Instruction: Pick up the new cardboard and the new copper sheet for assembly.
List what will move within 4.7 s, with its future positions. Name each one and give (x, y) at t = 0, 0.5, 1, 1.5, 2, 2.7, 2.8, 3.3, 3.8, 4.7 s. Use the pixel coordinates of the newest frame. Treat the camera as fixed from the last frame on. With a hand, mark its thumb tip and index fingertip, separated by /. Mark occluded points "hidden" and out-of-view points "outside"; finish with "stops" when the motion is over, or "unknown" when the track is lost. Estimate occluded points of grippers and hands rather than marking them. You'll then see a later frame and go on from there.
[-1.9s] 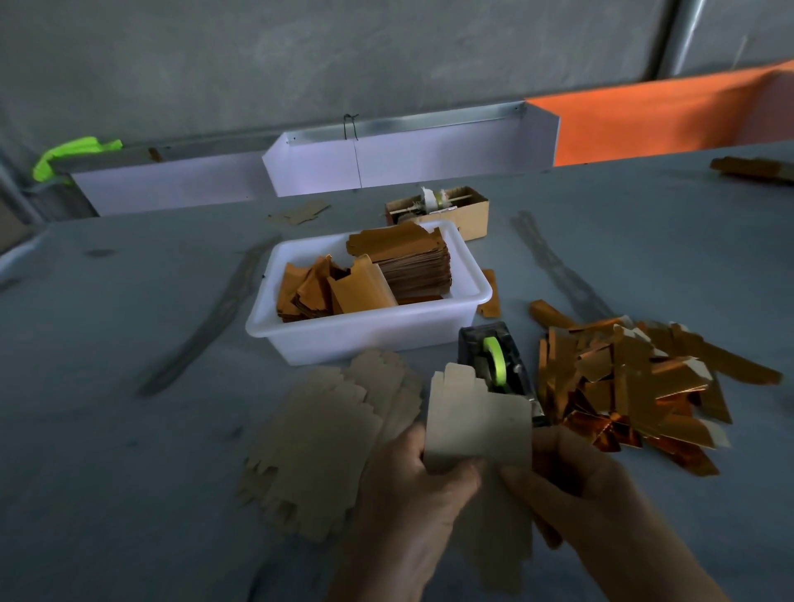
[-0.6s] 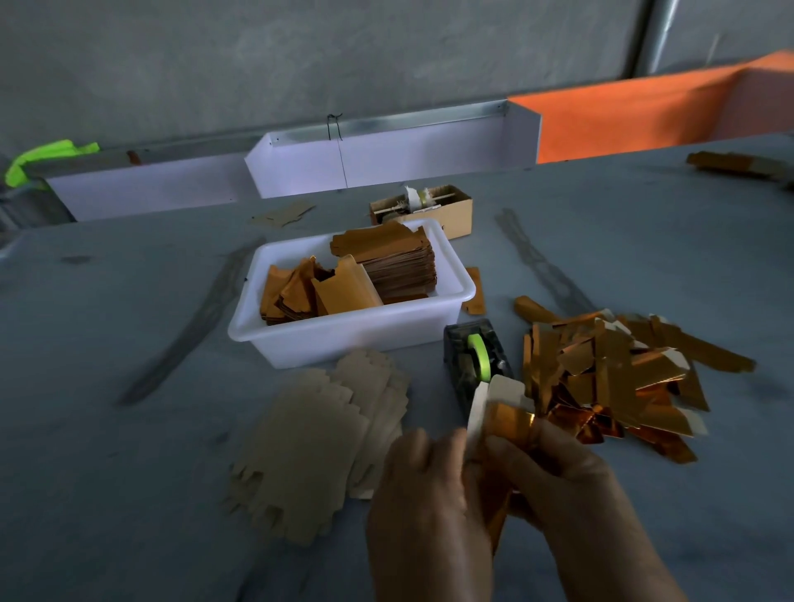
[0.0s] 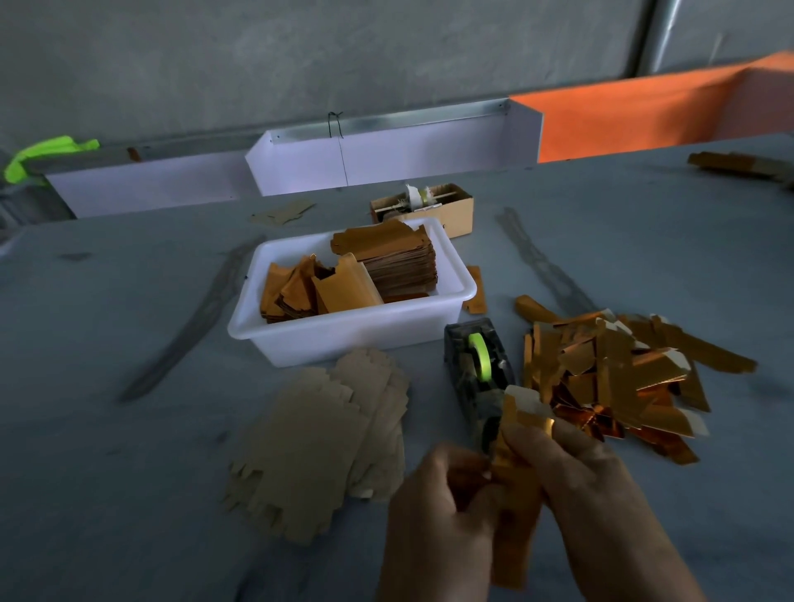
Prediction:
copper foil cardboard box blank: (519, 484) (450, 445) (497, 437) (493, 438) (506, 429) (507, 438) (510, 440) (523, 455) (518, 461) (504, 445)
left hand: (505, 484)/(496, 463) (435, 436)/(442, 452) (480, 418)/(487, 430) (476, 423)/(485, 432) (493, 409)/(496, 417) (500, 420)/(500, 423) (508, 430)/(505, 430) (522, 441)/(529, 441) (500, 433)/(519, 449) (482, 420)/(499, 434)
right hand: (501, 427)/(497, 459) (544, 412)/(536, 416) (503, 405)/(505, 411) (514, 402)/(509, 409) (509, 430)/(511, 443) (551, 435)/(545, 437) (535, 448)/(523, 439) (520, 440)/(536, 405) (507, 445)/(527, 419) (498, 433)/(489, 428)

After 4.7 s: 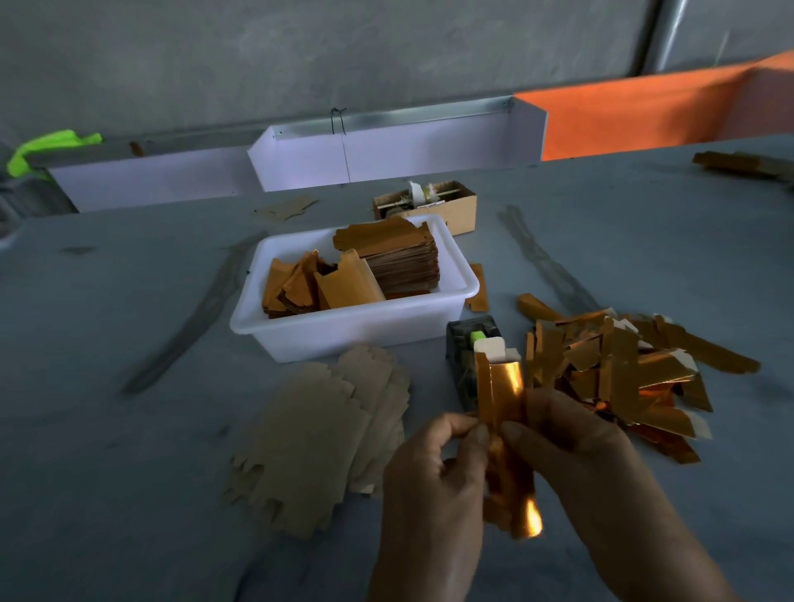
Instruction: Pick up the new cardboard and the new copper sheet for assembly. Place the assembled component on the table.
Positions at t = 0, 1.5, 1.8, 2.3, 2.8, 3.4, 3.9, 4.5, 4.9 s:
copper foil cardboard box blank: (505, 441) (619, 354) stops
copper foil cardboard box blank: (306, 447) (446, 403) (477, 437) (471, 458) (480, 471) (497, 482) (525, 450) (447, 447) (465, 453)
left hand: (483, 416)/(500, 430) (509, 459)/(509, 460) (443, 401)/(422, 387) (476, 440)/(465, 435) (477, 442)/(490, 465) (487, 454)/(486, 453) (514, 548)/(511, 495) (443, 441)/(449, 443) (458, 444)/(466, 449)
right hand: (499, 429)/(490, 424) (490, 426)/(477, 427) (513, 441)/(486, 405) (485, 445)/(482, 424) (483, 460)/(493, 433) (486, 453)/(485, 448) (495, 442)/(489, 453) (537, 397)/(529, 414) (500, 399)/(499, 408)

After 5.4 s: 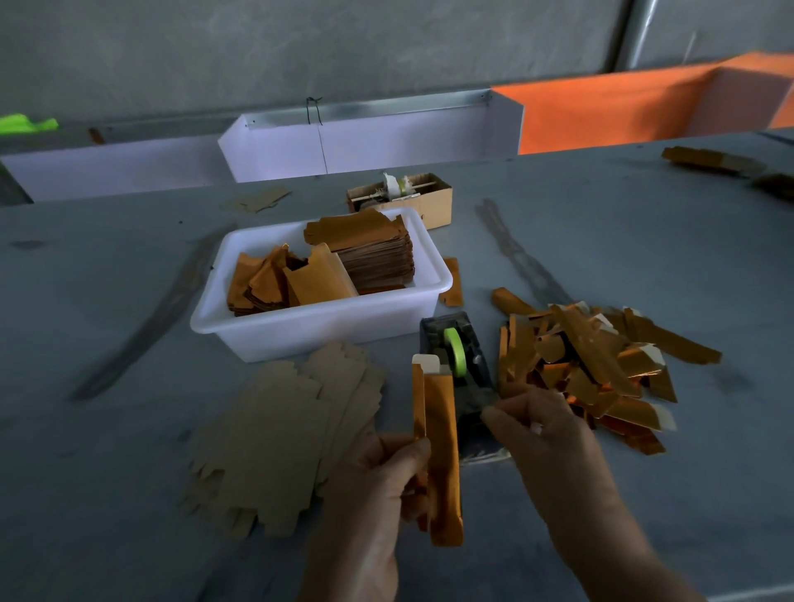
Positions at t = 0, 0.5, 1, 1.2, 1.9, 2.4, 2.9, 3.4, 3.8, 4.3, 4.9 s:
copper foil cardboard box blank: (438, 449) (488, 422) (490, 423) (488, 426) (491, 456) (490, 457) (477, 423) (481, 446) (517, 404) (580, 351) (583, 343)
copper foil cardboard box blank: (277, 446) (277, 446) (277, 446) (277, 446) (277, 446) (277, 446) (277, 446) (277, 446) (277, 446) (275, 426) (276, 449)
left hand: (431, 442)/(434, 455) (481, 404)/(480, 415) (482, 400)/(483, 408) (483, 402)/(481, 408) (491, 435)/(497, 441) (482, 437)/(494, 448) (461, 431)/(475, 448) (461, 436)/(483, 444) (403, 439)/(414, 420) (287, 443)/(250, 420) (262, 447)/(235, 442)
right hand: (482, 410)/(483, 424) (477, 424)/(484, 432) (485, 421)/(485, 427) (535, 419)/(534, 428) (492, 442)/(500, 373) (484, 448)/(505, 406) (471, 438)/(518, 431) (469, 442)/(458, 443) (518, 399)/(507, 395) (595, 359)/(586, 351) (515, 436)/(499, 424)

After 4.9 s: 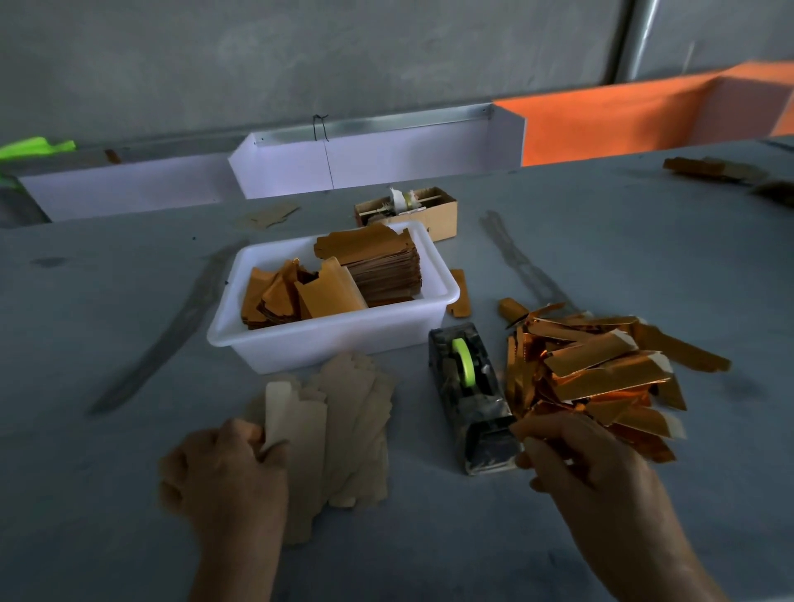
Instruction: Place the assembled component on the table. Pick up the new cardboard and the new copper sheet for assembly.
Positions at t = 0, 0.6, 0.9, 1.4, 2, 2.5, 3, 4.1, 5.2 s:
copper foil cardboard box blank: (292, 459) (435, 472) (449, 478) (445, 477) (448, 465) (482, 489) (489, 447) (453, 458) (463, 432)
left hand: (277, 457)/(251, 452) (445, 465)/(418, 432) (454, 465)/(424, 443) (452, 464)/(431, 443) (456, 453)/(455, 482) (466, 460)/(459, 456) (489, 528)/(483, 479) (439, 437)/(445, 458) (449, 413)/(461, 433)
right hand: (525, 444)/(510, 433) (444, 473)/(425, 441) (454, 454)/(449, 442) (453, 463)/(472, 456) (459, 472)/(460, 463) (463, 462)/(455, 462) (469, 436)/(461, 452) (512, 412)/(508, 419) (496, 428)/(500, 442)

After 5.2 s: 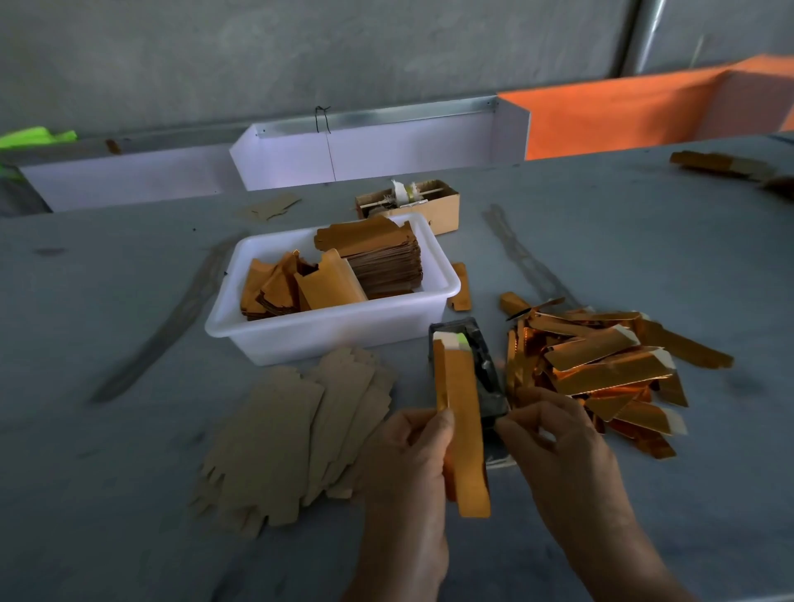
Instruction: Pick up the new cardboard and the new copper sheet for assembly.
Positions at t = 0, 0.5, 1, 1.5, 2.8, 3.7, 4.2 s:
copper foil cardboard box blank: (462, 426) (492, 415) (489, 445) (497, 472) (471, 432) (598, 342) (604, 344)
left hand: (448, 406)/(459, 427) (482, 397)/(485, 409) (481, 417)/(490, 430) (501, 439)/(509, 440) (459, 420)/(464, 427) (303, 438)/(259, 434) (296, 459)/(286, 434)
right hand: (495, 423)/(499, 436) (493, 438)/(493, 437) (528, 446)/(516, 437) (511, 459)/(508, 411) (513, 437)/(537, 428) (628, 338)/(647, 327) (568, 393)/(560, 372)

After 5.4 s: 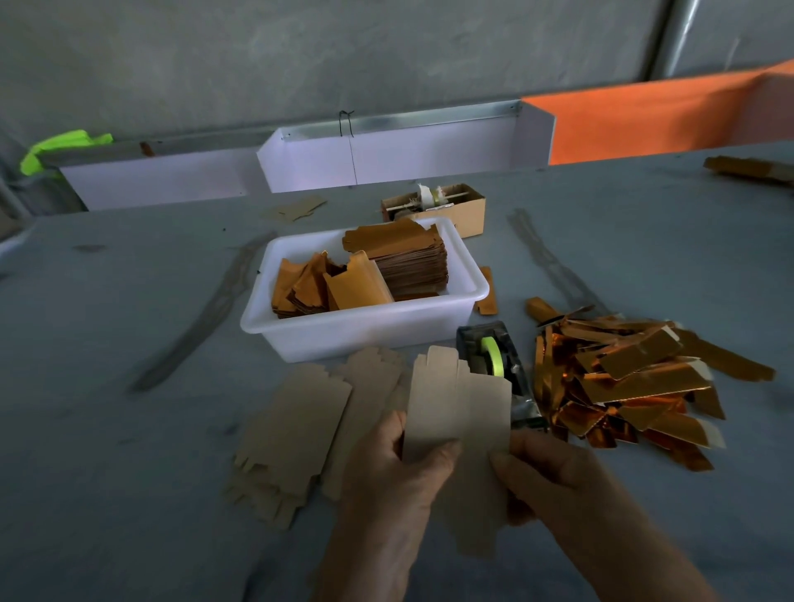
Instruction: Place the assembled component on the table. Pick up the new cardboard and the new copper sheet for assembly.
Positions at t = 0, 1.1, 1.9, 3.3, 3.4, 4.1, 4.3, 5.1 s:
copper foil cardboard box blank: (458, 447) (508, 474) (545, 458) (483, 449) (476, 446) (536, 429) (539, 428) (544, 464)
left hand: (463, 436)/(453, 428) (493, 459)/(502, 464) (556, 525)/(564, 457) (458, 432)/(475, 451) (454, 432)/(472, 450) (514, 408)/(518, 416) (515, 405)/(521, 416) (530, 441)/(548, 452)
right hand: (487, 459)/(471, 464) (506, 438)/(490, 434) (516, 431)/(513, 449) (519, 390)/(518, 392) (521, 408)/(522, 415) (509, 450)/(519, 435) (527, 447)/(529, 435) (528, 441)/(541, 408)

